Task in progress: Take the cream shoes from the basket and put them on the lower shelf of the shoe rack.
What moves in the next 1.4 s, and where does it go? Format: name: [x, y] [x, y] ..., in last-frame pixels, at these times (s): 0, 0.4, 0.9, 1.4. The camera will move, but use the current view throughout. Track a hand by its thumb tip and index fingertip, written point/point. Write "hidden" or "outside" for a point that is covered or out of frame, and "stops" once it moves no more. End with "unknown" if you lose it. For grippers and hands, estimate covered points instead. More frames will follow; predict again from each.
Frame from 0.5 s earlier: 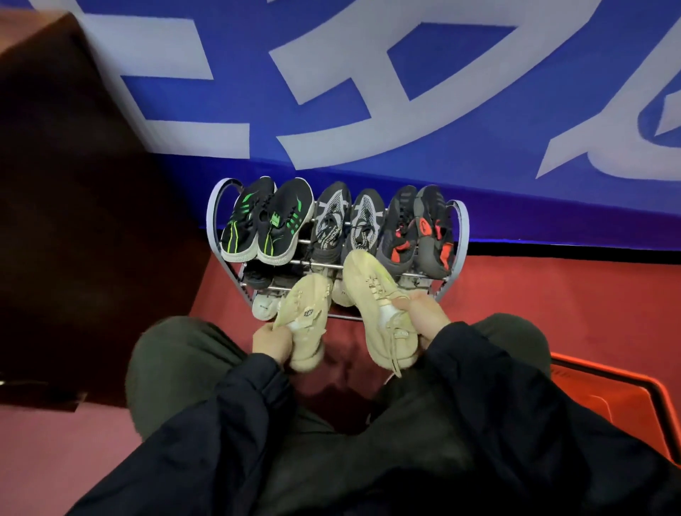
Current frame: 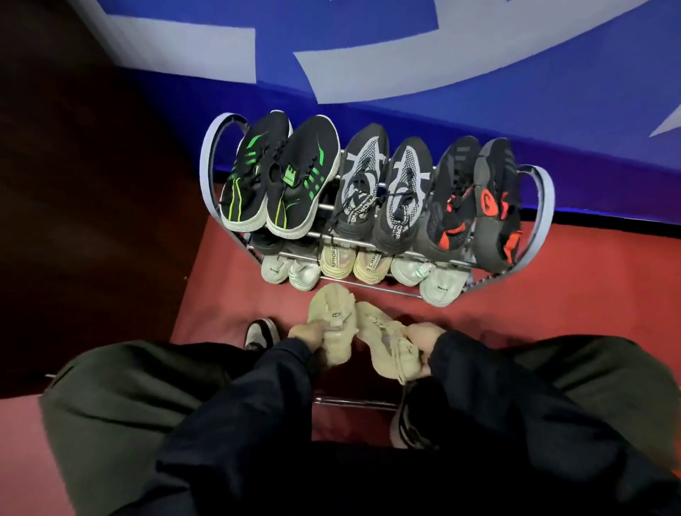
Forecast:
cream sneaker: [333, 322] [334, 289] hidden hidden
cream sneaker: [387, 342] [376, 309] hidden hidden
left hand: [322, 327]/[311, 334] [326, 283]/[321, 297] unknown
right hand: [402, 335]/[399, 341] [381, 304]/[377, 307] unknown

